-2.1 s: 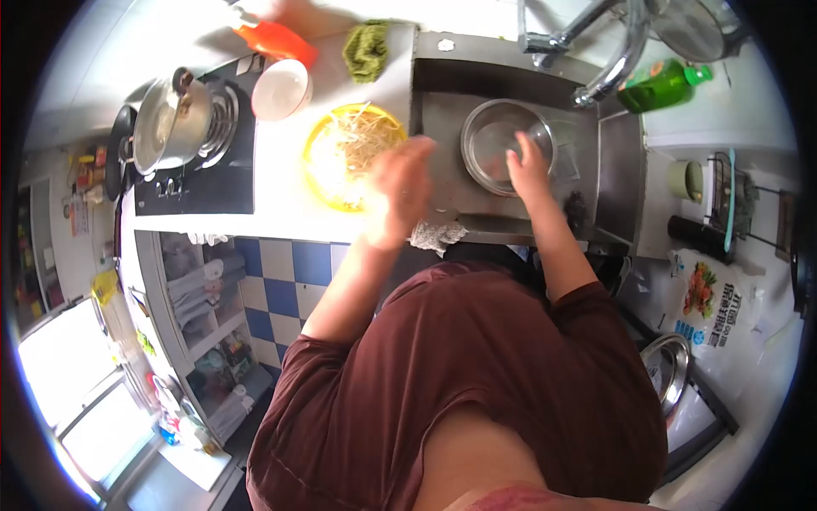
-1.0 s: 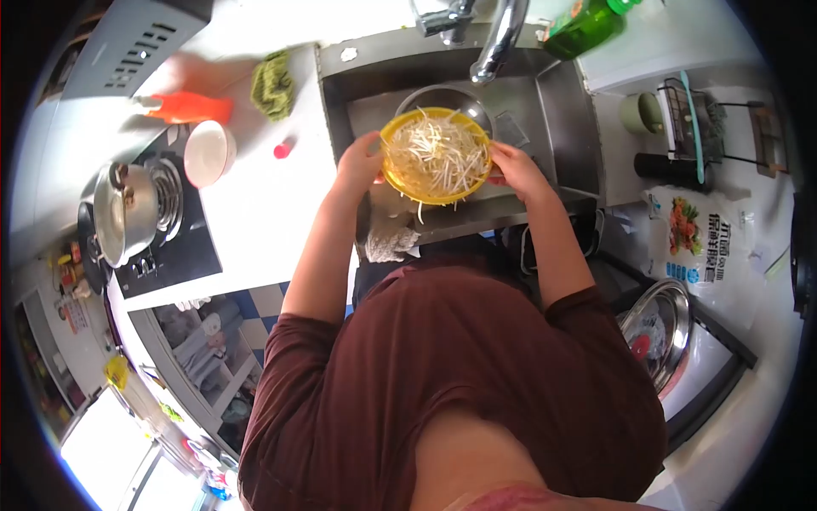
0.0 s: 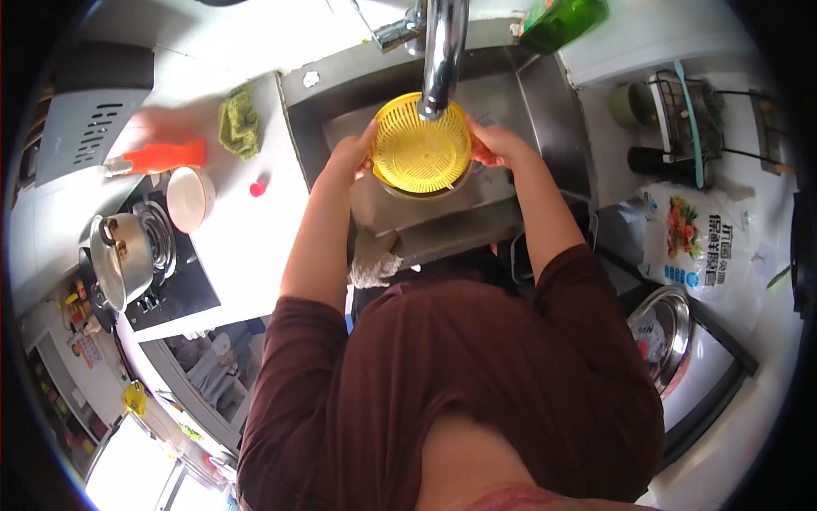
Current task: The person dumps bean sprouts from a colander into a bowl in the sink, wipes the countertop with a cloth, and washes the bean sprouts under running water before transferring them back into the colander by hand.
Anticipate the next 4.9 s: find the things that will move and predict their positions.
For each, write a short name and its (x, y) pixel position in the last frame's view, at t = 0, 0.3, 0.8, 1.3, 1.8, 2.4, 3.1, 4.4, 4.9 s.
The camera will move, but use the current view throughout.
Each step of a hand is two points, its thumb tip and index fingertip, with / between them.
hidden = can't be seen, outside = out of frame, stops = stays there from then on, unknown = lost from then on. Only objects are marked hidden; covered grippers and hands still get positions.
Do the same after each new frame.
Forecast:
yellow plastic colander: (421, 144) (423, 148) (424, 154) (411, 167) (409, 168) (380, 158) (339, 185) (382, 238) (373, 235)
bunch of bean sprouts: (411, 140) (408, 154) (399, 184) stops
left hand: (377, 121)/(372, 150) (371, 121)/(374, 154) (371, 137)/(376, 158) (383, 145)/(371, 161) (379, 145)/(366, 165) (324, 152)/(333, 181) (314, 216)/(300, 206) (370, 240)/(347, 215) (367, 242)/(346, 219)
right hand: (466, 115)/(471, 149) (471, 119)/(472, 147) (471, 123)/(480, 109) (428, 124)/(439, 121) (432, 121)/(441, 118) (454, 134)/(454, 121) (382, 218)/(381, 214) (407, 145)/(405, 141) (401, 178)/(394, 171)

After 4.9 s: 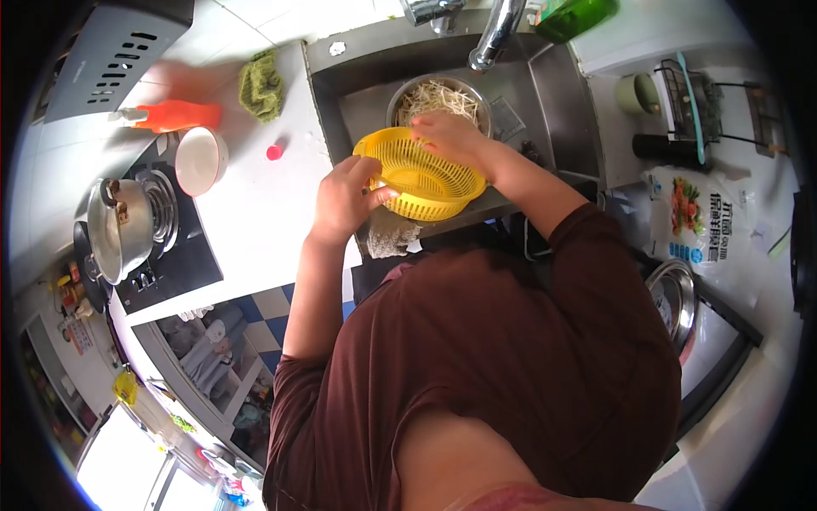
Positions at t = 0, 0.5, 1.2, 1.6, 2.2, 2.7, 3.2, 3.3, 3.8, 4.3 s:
yellow plastic colander: (420, 174) (423, 179) (380, 140) (370, 134) (311, 118) (359, 110) (373, 106) (366, 105) (277, 81) (259, 94)
green cloth: (260, 86) (260, 86) (260, 86) (260, 86) (260, 86) (260, 86) (253, 79) (263, 73) (224, 226) (247, 187)
left hand: (401, 194)/(377, 172) (406, 195)/(382, 169) (360, 211)/(327, 185) (358, 224)/(320, 196) (323, 192)/(295, 183) (358, 179)/(335, 168) (264, 101)/(247, 87) (266, 93)/(257, 79) (219, 253)/(203, 240) (264, 184)/(244, 168)
right hand: (425, 144)/(420, 137) (424, 152)/(424, 147) (426, 27)/outside (434, 52)/(417, 30) (477, 140)/(483, 134) (464, 148)/(465, 137) (407, 134)/(400, 135) (400, 135)/(393, 134) (296, 95)/(303, 108) (283, 166)/(280, 154)

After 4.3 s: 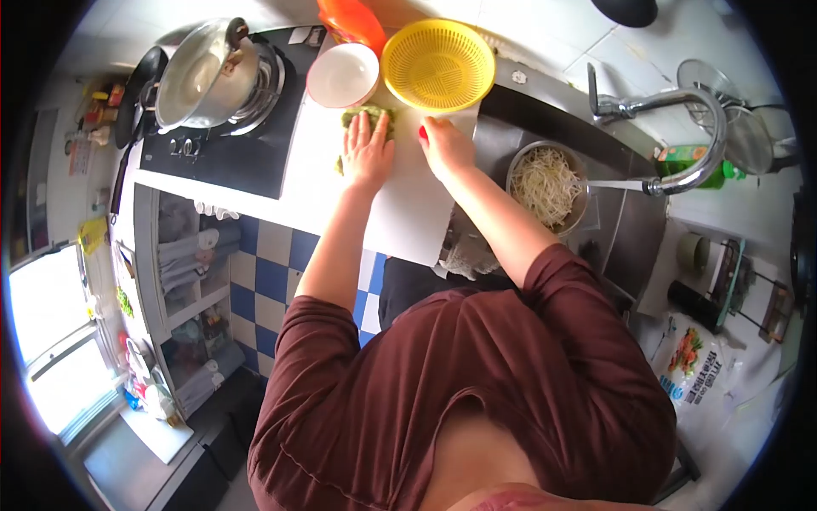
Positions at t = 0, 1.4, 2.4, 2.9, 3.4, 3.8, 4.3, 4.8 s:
green cloth: (365, 132) (440, 196) (379, 142) (378, 178) (378, 179) (392, 172) (392, 166) (387, 172)
left hand: (392, 142)/(384, 115) (421, 203)/(441, 198) (364, 174)/(375, 153) (366, 213)/(376, 194) (368, 214)/(376, 199) (367, 195)/(375, 187) (377, 197)/(382, 173) (373, 213)/(373, 184)
right hand: (424, 139)/(429, 127) (486, 229)/(483, 234) (445, 230)/(453, 211) (458, 246)/(466, 248) (453, 240)/(459, 242) (457, 239)/(461, 230) (460, 242)/(459, 228) (441, 369)/(433, 344)

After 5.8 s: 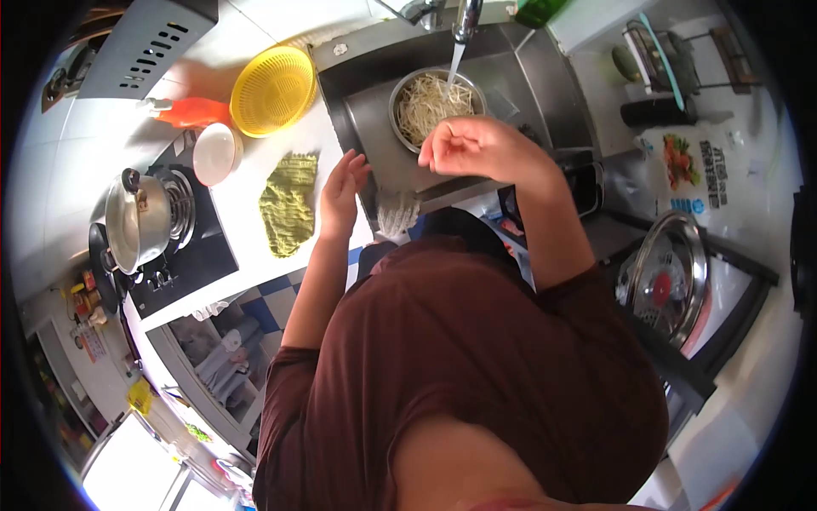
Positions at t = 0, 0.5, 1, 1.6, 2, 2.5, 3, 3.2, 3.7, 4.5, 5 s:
left hand: (354, 178)/(352, 154) (365, 120)/(386, 104) (403, 102)/(422, 91) (363, 109)/(369, 104) (365, 119)/(363, 113) (390, 137)/(394, 141) (420, 159)/(409, 140) (418, 160)/(406, 142) (415, 154)/(406, 135) (417, 182)/(416, 168) (418, 182)/(416, 170)
right hand: (440, 160)/(442, 163) (459, 84)/(452, 87) (455, 75)/(441, 80) (378, 97)/(370, 99) (399, 99)/(389, 106) (416, 104)/(414, 114) (422, 115)/(423, 95) (418, 114)/(424, 91) (419, 136)/(414, 107) (493, 112)/(493, 110) (501, 108)/(501, 104)

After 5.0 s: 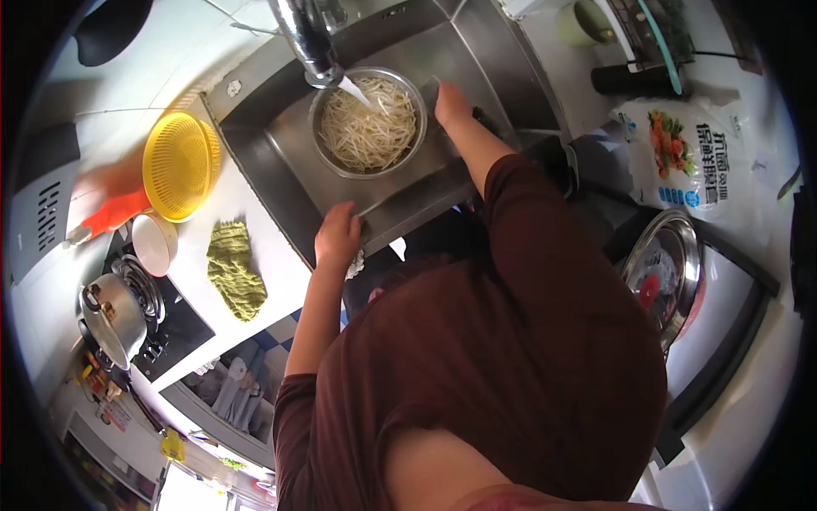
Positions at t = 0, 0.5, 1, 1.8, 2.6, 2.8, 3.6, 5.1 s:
small clear plastic bag: (435, 89) (435, 89) (435, 89) (435, 89) (435, 89) (439, 96) (440, 57) outside
left hand: (356, 219)/(352, 205) (349, 216)/(346, 204) (349, 217)/(344, 204) (351, 217)/(348, 204) (349, 216)/(346, 203) (347, 218)/(345, 207) (343, 224)/(340, 211) (258, 41)/(241, 33)
right hand: (443, 96)/(443, 90) (451, 129)/(449, 126) (454, 118)/(454, 117) (488, 131)/(493, 132) (445, 103)/(445, 107) (434, 115)/(433, 111) (447, 53)/(445, 48) (371, 152)/(354, 121)

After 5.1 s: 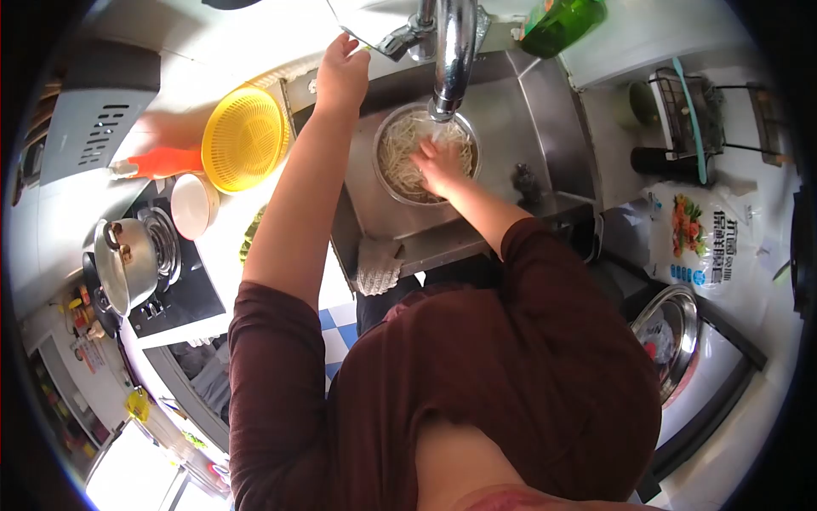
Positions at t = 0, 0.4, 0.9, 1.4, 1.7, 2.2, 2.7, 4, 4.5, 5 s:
left hand: (363, 51)/(345, 37) (365, 47)/(350, 33) (374, 130)/(371, 113) (402, 151)/(393, 150) (405, 134)/(392, 143) (410, 150)/(397, 145) (409, 136)/(405, 140) (371, 146)/(388, 145) (311, 156)/(328, 157) (271, 167)/(281, 159)
right hand: (424, 182)/(417, 150) (425, 174)/(422, 143) (406, 170)/(408, 139) (410, 152)/(420, 137) (430, 138)/(447, 134) (430, 153)/(440, 138) (430, 141)/(434, 146) (415, 175)/(406, 153) (418, 180)/(410, 145) (428, 176)/(420, 146)

